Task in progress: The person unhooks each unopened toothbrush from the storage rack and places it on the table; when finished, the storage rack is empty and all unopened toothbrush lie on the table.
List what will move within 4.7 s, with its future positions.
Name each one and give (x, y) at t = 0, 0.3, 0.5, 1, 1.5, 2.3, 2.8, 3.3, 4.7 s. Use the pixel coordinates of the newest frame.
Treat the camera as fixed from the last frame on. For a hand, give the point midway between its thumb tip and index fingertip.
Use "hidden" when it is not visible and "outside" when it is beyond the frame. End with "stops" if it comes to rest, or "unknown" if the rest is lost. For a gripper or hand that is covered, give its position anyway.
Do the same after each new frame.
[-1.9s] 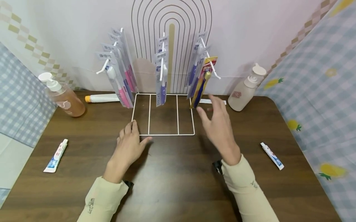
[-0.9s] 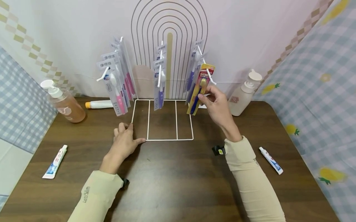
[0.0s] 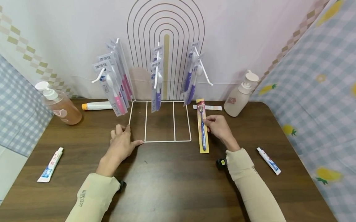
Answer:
blue toothbrush in yellow package: (202, 126) (198, 133) (196, 134) stops
packaged purple toothbrush: (194, 82) (194, 82) (194, 82) (194, 82) (194, 82) (194, 80) (197, 80) (205, 90) (205, 135)
right hand: (204, 121) (200, 128) (199, 129) (199, 130) (199, 130) (192, 87) (195, 91) (203, 96) (206, 132)

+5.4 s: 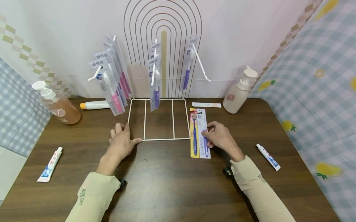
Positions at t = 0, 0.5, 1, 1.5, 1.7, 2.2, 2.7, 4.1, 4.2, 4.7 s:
packaged purple toothbrush: (189, 65) (189, 65) (189, 65) (189, 65) (191, 65) (203, 68) (209, 104) (214, 135) stops
right hand: (206, 130) (207, 126) (192, 78) (188, 73) (190, 74) (201, 75) (210, 100) (214, 128) stops

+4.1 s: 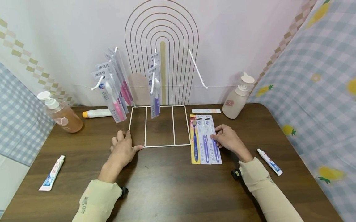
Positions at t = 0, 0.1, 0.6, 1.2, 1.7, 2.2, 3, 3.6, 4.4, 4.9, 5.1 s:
packaged purple toothbrush: (155, 92) (155, 92) (155, 92) (155, 92) (155, 91) (160, 89) (186, 109) (210, 124) (220, 134) (221, 137) (221, 137)
right hand: (214, 133) (214, 133) (214, 133) (177, 101) (157, 96) (165, 95) (190, 110) (213, 119) (221, 128) stops

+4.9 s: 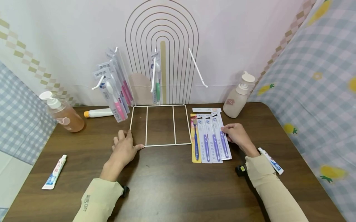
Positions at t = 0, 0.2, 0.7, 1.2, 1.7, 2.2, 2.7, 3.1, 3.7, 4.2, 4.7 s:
packaged green toothbrush: (157, 78) (157, 78) (157, 78) (157, 78) (157, 78) (157, 79) (159, 79) (166, 79) (188, 106) (219, 126) (231, 138)
right hand: (222, 129) (223, 130) (223, 131) (220, 120) (177, 90) (160, 81) (162, 80) (169, 79) (191, 101) (219, 117) (231, 129)

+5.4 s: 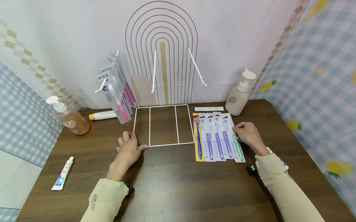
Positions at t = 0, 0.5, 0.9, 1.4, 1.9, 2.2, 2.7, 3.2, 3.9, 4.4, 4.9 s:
packaged pink toothbrush: (116, 99) (116, 99) (116, 99) (116, 99) (116, 99) (116, 99) (116, 101) (120, 104) (133, 124) (126, 140) (119, 143)
left hand: (141, 137) (141, 137) (141, 138) (141, 137) (141, 137) (126, 126) (120, 114) (125, 119) (133, 136) (128, 145) (120, 147)
right hand: (234, 129) (234, 129) (234, 128) (192, 132) (189, 135) (189, 135) (189, 135) stops

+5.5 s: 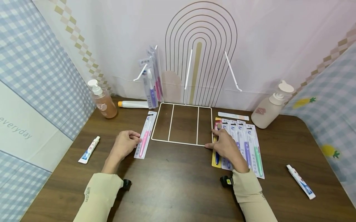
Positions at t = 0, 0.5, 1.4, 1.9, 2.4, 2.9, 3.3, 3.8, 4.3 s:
packaged purple toothbrush: (150, 84) (150, 84) (149, 85) (147, 97) (151, 97) (151, 113) (141, 126) (138, 134) (138, 135)
left hand: (141, 139) (142, 131) (149, 91) (147, 103) (149, 104) (149, 115) (140, 125) (138, 131) (138, 132)

